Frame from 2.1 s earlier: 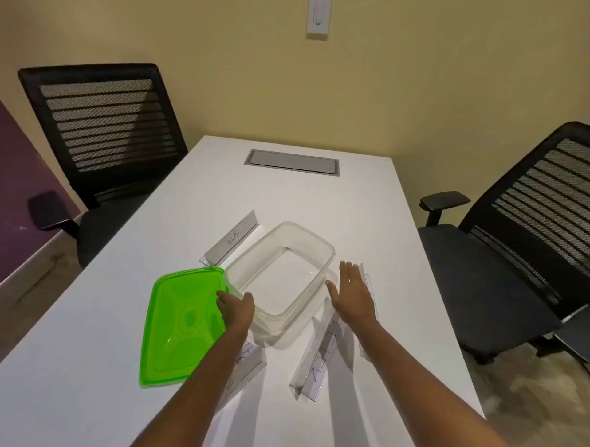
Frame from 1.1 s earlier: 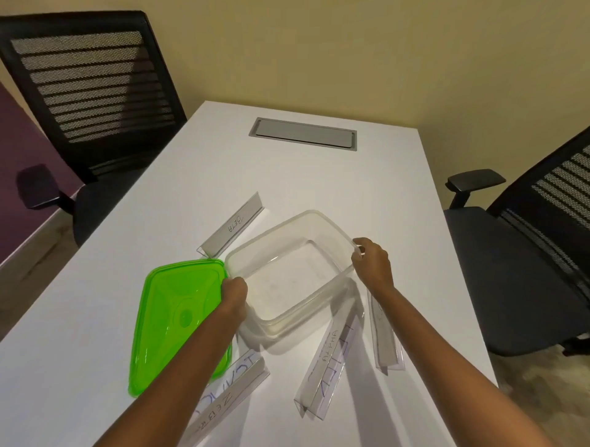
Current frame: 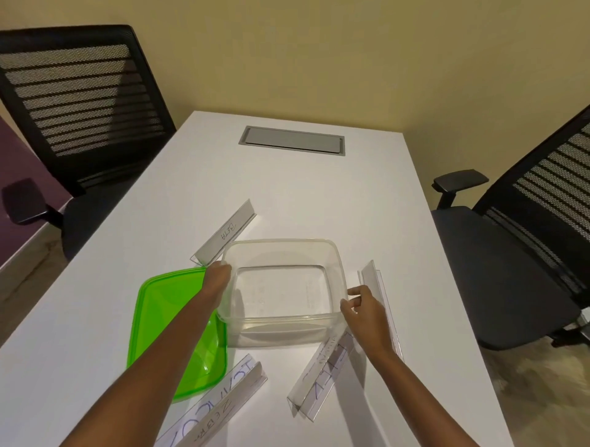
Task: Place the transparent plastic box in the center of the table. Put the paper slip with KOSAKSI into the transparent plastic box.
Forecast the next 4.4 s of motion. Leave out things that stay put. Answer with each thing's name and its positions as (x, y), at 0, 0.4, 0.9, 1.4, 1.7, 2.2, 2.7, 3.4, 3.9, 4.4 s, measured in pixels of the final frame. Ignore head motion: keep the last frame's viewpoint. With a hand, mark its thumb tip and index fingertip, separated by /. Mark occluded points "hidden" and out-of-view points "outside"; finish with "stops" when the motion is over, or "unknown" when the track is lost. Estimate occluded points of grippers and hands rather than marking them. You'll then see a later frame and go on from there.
KOSAKSI name slip: (216, 406) (216, 406) (216, 406) (207, 427) (206, 424) (221, 370) (251, 336) (282, 279) (286, 275) (284, 283)
left hand: (227, 269)/(234, 269) (217, 281)/(217, 284) (196, 354)/(206, 364) (158, 409)/(166, 429) (132, 416)/(156, 431) (155, 399)/(148, 373) (179, 345)/(174, 330) (223, 271)/(231, 284) (245, 261)/(238, 268) (251, 265)/(232, 265)
right hand: (344, 299)/(348, 292) (342, 305)/(342, 292) (255, 383)/(248, 364) (251, 377)/(247, 365) (261, 377)/(250, 374) (279, 351)/(280, 374) (305, 301)/(297, 307) (331, 262)/(343, 269) (323, 265)/(331, 266) (313, 279)/(319, 274)

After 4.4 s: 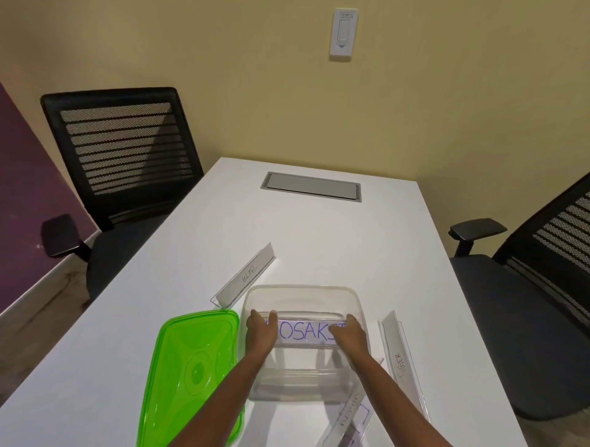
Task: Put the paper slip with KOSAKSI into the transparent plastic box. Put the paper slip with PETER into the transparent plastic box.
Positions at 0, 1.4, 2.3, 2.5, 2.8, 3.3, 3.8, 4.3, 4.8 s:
PETER name slip: (352, 415) (352, 415) (362, 424) (383, 411) (395, 385) (354, 380) (332, 368) (326, 349) (308, 341)
left hand: (271, 311)/(252, 309) (287, 326)/(287, 309) (340, 434)/(340, 420) (354, 427)/(352, 399) (374, 402)/(379, 393) (357, 368)/(363, 384) (333, 346)/(343, 361) (288, 334)/(257, 294) (279, 349)/(275, 312)
right hand: (333, 329)/(340, 323) (375, 340)/(359, 325) (356, 432)/(350, 423) (378, 426)/(367, 411) (400, 402)/(381, 382) (372, 375)/(358, 367) (354, 389)/(353, 370) (359, 358)/(348, 365) (345, 337)/(332, 324)

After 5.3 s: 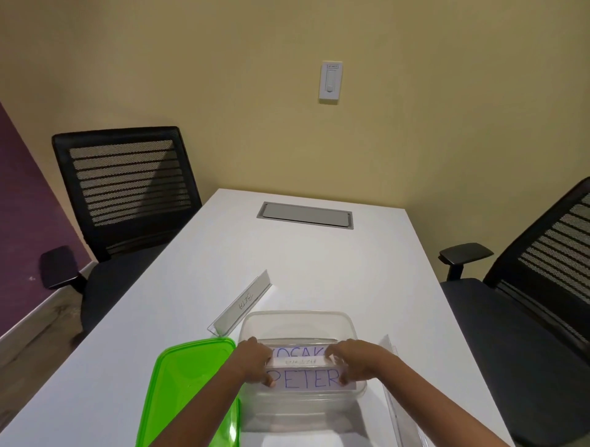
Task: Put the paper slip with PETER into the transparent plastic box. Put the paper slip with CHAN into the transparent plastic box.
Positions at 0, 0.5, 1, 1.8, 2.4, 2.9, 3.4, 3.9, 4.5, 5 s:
PETER name slip: (302, 374) (301, 384) (300, 387) stops
CHAN name slip: (402, 398) (402, 398) (402, 398) (398, 392) (407, 396) (387, 388) (366, 364) (357, 368) (330, 363) (309, 347)
left hand: (274, 382)/(261, 360) (268, 388)/(263, 368) (270, 385)/(263, 365) outside/(382, 438) (395, 444)/(381, 415) (401, 419)/(401, 419) (400, 399)/(375, 393) (369, 382)/(340, 361) (296, 360)/(278, 297) (277, 355)/(277, 326)
right hand: (339, 380)/(327, 355) (340, 386)/(327, 368) (334, 384)/(324, 369) (406, 393)/(404, 376) (433, 439)/outside outside (380, 427)/(377, 394) (384, 433)/(369, 416) (383, 402)/(357, 371) (360, 351)/(334, 323)

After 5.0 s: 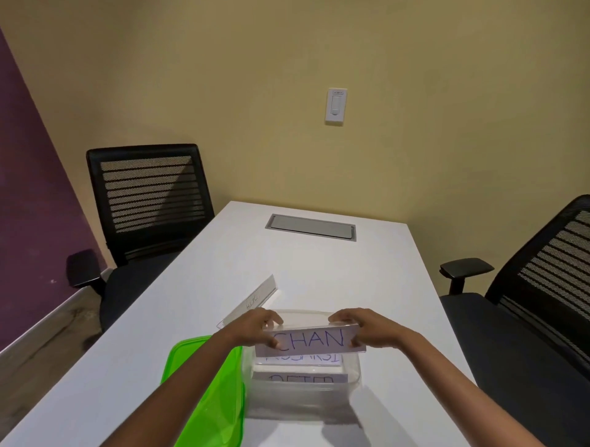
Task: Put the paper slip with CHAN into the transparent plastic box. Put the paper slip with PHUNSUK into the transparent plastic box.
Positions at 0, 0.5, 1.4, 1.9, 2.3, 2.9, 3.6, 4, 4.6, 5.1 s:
CHAN name slip: (309, 339) (306, 346) (297, 351) stops
PHUNSUK name slip: (249, 302) (249, 302) (249, 302) (249, 302) (248, 303) (251, 305) (257, 278) (283, 292) (298, 311) (312, 329)
left hand: (279, 345)/(280, 321) (277, 349)/(277, 325) (275, 348)/(277, 334) (259, 322)/(266, 311) (231, 324)/(223, 316) (221, 324)/(225, 323) (215, 293)/(223, 293) (224, 296)/(236, 294) (239, 313)/(255, 307) (262, 331)/(261, 305)
right hand: (354, 343)/(332, 319) (343, 340)/(321, 324) (327, 343)/(317, 336) (294, 337)/(282, 328) (272, 323)/(271, 303) (272, 321)/(274, 301) (289, 312)/(295, 290) (321, 302)/(330, 291) (344, 307)/(343, 323) (364, 312)/(365, 339)

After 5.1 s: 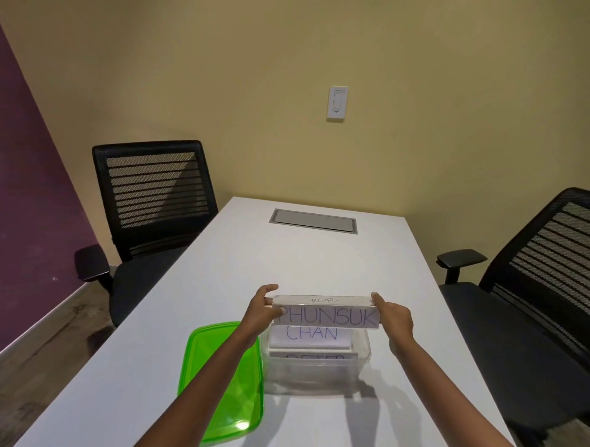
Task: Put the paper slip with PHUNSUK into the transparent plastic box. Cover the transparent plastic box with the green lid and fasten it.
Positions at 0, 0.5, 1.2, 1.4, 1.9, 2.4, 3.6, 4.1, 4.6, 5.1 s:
green plastic lid: (221, 378) (221, 378) (221, 378) (221, 378) (221, 378) (221, 378) (221, 378) (221, 378) (214, 370) (209, 333)
PHUNSUK name slip: (325, 312) (319, 324) (319, 351) (314, 354) stops
left hand: (281, 313)/(277, 290) (270, 311)/(272, 313) (276, 340)/(277, 333) (278, 343)/(278, 336) (273, 335)/(277, 333) (272, 334)/(278, 338) (242, 386)/(233, 360) (214, 412)/(195, 390) (201, 404)/(182, 395) (217, 306)/(206, 320)
right hand: (374, 294)/(375, 319) (367, 309)/(373, 328) (351, 338)/(350, 334) (350, 352)/(349, 346) (354, 343)/(349, 339) (355, 346)/(350, 342) (293, 355)/(280, 350) (265, 408)/(268, 398) (236, 397)/(237, 400) (236, 355)/(236, 350)

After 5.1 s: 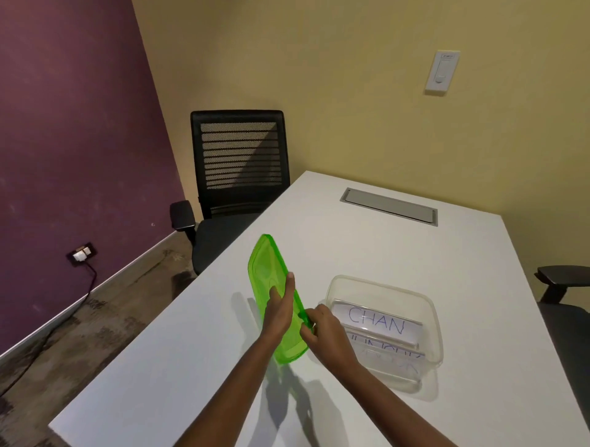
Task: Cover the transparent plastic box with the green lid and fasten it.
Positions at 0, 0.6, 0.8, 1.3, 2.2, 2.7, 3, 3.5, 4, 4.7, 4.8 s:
green plastic lid: (277, 297) (312, 269) (334, 271) (385, 267) (382, 303) (381, 312) stops
left hand: (290, 274)/(276, 284) (313, 270)/(314, 264) (322, 278)/(329, 269) (343, 259)/(347, 239) (327, 307)/(327, 313) (327, 310)/(319, 306) (329, 316)/(320, 311) (328, 326)/(328, 333) (326, 329)/(323, 330) (324, 325)/(317, 317) (327, 317)/(319, 310)
right hand: (304, 324)/(303, 319) (355, 291)/(355, 263) (391, 269)/(410, 234) (435, 283)/(443, 282) (434, 316)/(432, 320) (432, 325)/(442, 329) (434, 335)/(440, 340) (435, 345)/(435, 362) (434, 353)/(428, 359) (438, 353)/(439, 355) (439, 343)/(441, 345)

